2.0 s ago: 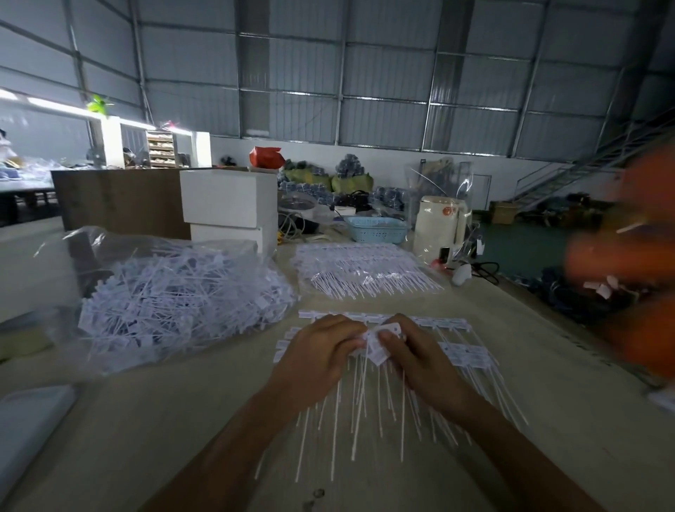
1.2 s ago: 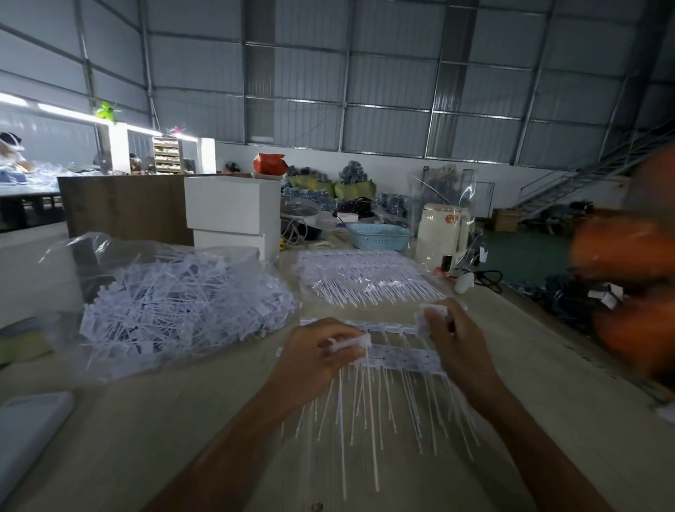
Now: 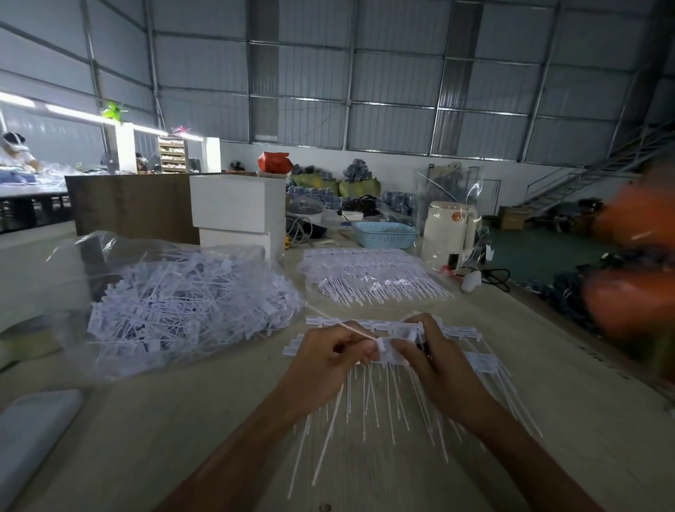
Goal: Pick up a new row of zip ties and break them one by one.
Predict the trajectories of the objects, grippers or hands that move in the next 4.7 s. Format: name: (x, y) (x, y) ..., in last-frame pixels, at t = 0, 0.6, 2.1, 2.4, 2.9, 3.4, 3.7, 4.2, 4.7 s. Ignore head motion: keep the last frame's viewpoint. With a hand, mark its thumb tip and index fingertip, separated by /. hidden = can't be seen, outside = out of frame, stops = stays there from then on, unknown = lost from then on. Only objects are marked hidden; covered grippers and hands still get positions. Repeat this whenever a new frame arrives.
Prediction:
row of white zip ties: (382, 357) (378, 359) (381, 363) (382, 368) (385, 373) (430, 365) (391, 370) (374, 342) (337, 329)
left hand: (367, 341)/(378, 351) (383, 359)/(382, 339) (373, 346)/(378, 329) (369, 338)/(381, 316) (354, 330)/(361, 347) (338, 311)/(348, 318) (365, 344)/(378, 330) (261, 266)/(255, 231) (270, 312)/(242, 289)
right hand: (396, 342)/(397, 338) (376, 336)/(374, 353) (388, 326)/(373, 364) (380, 334)/(378, 372) (383, 339)/(390, 378) (423, 322)/(405, 343) (378, 341)/(354, 358) (358, 310)/(370, 325) (320, 302)/(332, 319)

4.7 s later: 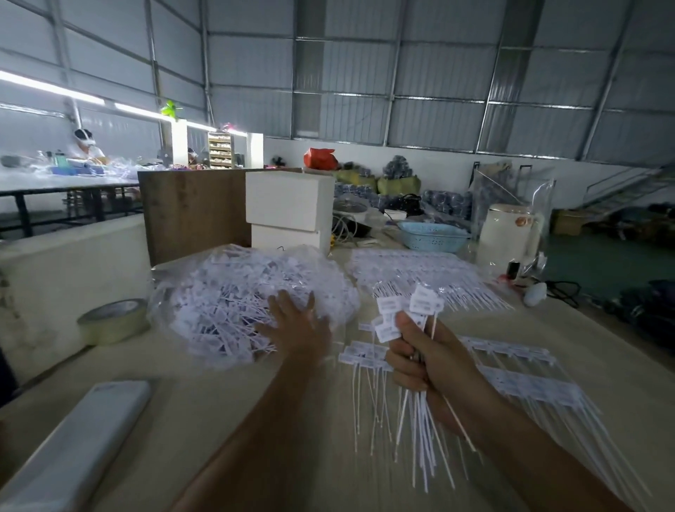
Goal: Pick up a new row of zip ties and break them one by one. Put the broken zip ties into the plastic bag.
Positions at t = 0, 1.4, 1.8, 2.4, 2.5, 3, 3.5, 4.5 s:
clear plastic bag of loose zip ties: (248, 301) (266, 306) (264, 307) (261, 307) (264, 304) (250, 302) stops
left hand: (324, 315)/(297, 289) (259, 186)/(278, 179) (296, 206)/(313, 207) (275, 219)/(294, 208) (277, 220)/(295, 209) (382, 285)/(400, 278) (426, 353)/(423, 337) (412, 323)/(429, 312)
right hand: (394, 317)/(407, 336) (260, 277)/(259, 254) (295, 245)/(309, 231) (279, 264)/(279, 244) (260, 294)/(263, 251) (450, 344)/(436, 338) (517, 369)/(512, 372) (573, 355)/(559, 336)

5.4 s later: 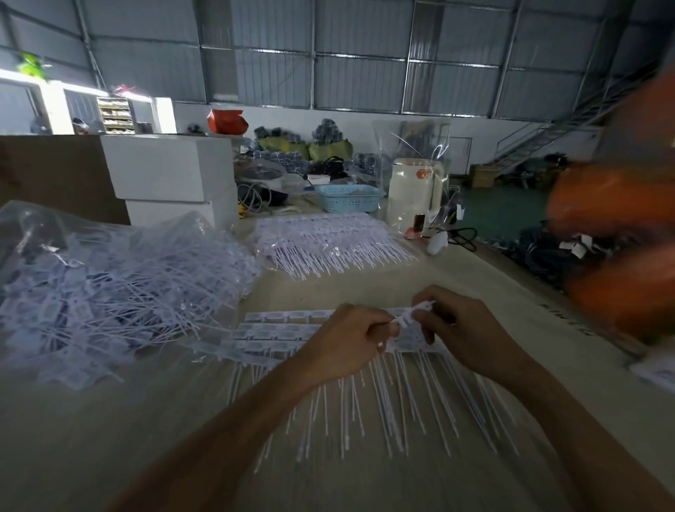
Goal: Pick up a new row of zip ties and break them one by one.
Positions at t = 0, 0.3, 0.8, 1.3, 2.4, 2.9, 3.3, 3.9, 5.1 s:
row of white zip ties: (311, 354) (287, 355) (283, 352) (279, 365) (268, 353) (296, 346) (294, 357) (323, 350) (331, 349)
left hand: (392, 323)/(390, 339) (405, 332)/(390, 314) (374, 321)/(375, 312) (397, 333)/(384, 308) (379, 333)/(368, 317) (355, 328)/(359, 308) (365, 331)/(367, 321) (351, 327)/(359, 317) (352, 317)/(359, 328)
right hand: (419, 309)/(420, 316) (413, 301)/(403, 320) (401, 310)/(396, 325) (404, 302)/(388, 311) (378, 302)/(368, 339) (382, 313)/(386, 328) (423, 280)/(422, 290) (381, 319)/(390, 320) (400, 315)/(386, 311)

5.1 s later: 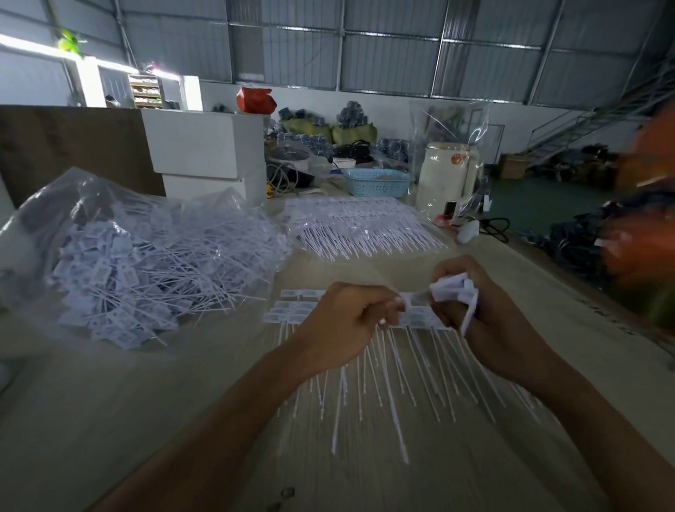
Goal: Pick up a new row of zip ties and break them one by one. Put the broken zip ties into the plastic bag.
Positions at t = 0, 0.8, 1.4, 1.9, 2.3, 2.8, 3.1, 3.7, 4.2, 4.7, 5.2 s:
row of white zip ties: (385, 322) (407, 320) (406, 323) (427, 304) (435, 302) (433, 315) (458, 298) (445, 294) (414, 307) (161, 211) (87, 205)
left hand: (391, 296)/(397, 308) (418, 325)/(404, 296) (406, 310)/(409, 313) (403, 307)/(403, 277) (389, 305)/(396, 314) (409, 316)/(389, 309) (397, 294)/(398, 267) (393, 291)/(394, 283) (373, 259)/(368, 257) (49, 268)/outside (7, 243)/(5, 251)
right hand: (440, 298)/(426, 293) (407, 307)/(404, 308) (458, 285)/(452, 281) (432, 290)/(421, 304) (434, 292)/(427, 288) (412, 288)/(406, 310) (434, 282)/(428, 284) (434, 297)/(438, 279) (387, 295)/(384, 287) (137, 203)/(135, 183) (102, 218)/(74, 198)

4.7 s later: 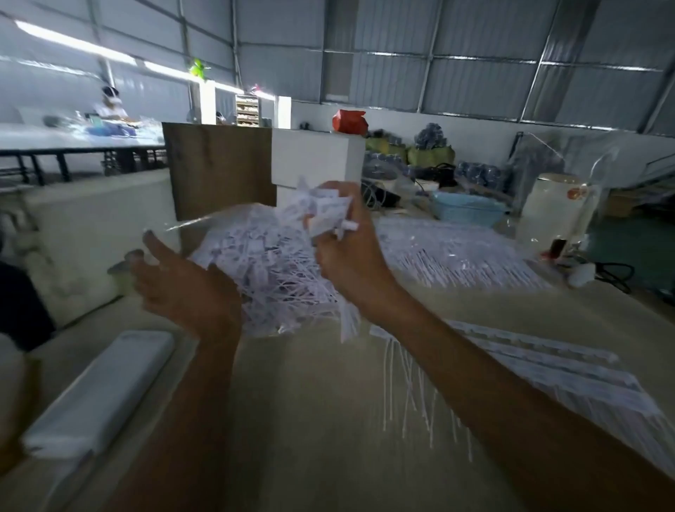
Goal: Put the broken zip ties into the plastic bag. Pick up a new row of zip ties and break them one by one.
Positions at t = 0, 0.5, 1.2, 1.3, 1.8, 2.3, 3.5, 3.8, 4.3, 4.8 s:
clear plastic bag of loose zip ties: (269, 269) (281, 275) (290, 257) (292, 261) (284, 263) stops
row of white zip ties: (327, 227) (240, 211) hidden hidden hidden hidden hidden hidden hidden hidden
row of white zip ties: (512, 369) (512, 369) (512, 369) (512, 369) (488, 355) (512, 373) (506, 444) (486, 396) (479, 384) (465, 401)
left hand: (213, 261)/(146, 238) (194, 237)/(192, 244) (181, 212)/(182, 219) (189, 212)/(189, 214) (451, 357)/(470, 328) (460, 374)/(471, 348) (474, 443)/(457, 431) (469, 402)/(464, 371) (459, 379)/(491, 371) (566, 425)/(569, 393)
right hand: (310, 218)/(312, 201) (250, 223)/(232, 204) (265, 244)/(265, 192) (270, 259)/(263, 207) (517, 388)/(504, 353) (547, 400)/(535, 361) (549, 466)/(555, 461) (533, 403)/(527, 392) (590, 442)/(583, 428) (581, 402)/(580, 403)

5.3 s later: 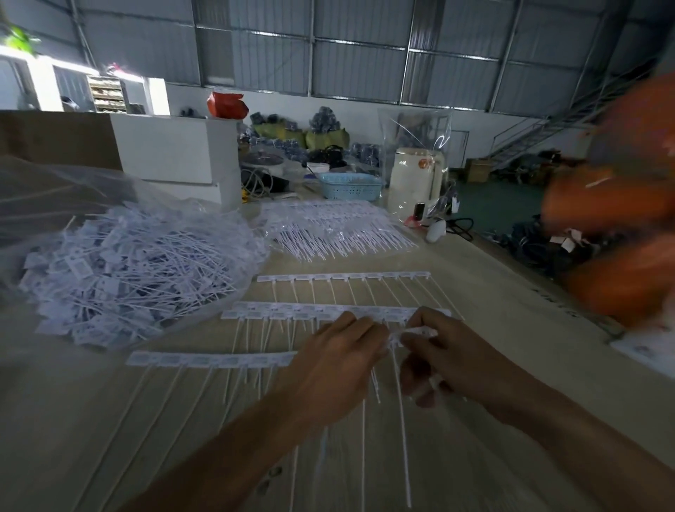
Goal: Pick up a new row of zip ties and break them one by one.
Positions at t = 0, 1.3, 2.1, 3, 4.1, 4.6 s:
row of white zip ties: (295, 359) (285, 359) (277, 346) (275, 342) (301, 368) (305, 333)
left hand: (375, 348)/(386, 336) (361, 333)/(370, 343) (354, 329)/(359, 316) (346, 335)/(358, 328) (356, 343)/(355, 317) (341, 331)/(351, 319)
right hand: (402, 330)/(411, 345) (392, 331)/(391, 327) (380, 316)/(385, 331) (365, 300)/(370, 340) (355, 328)/(364, 343) (364, 311)/(369, 339)

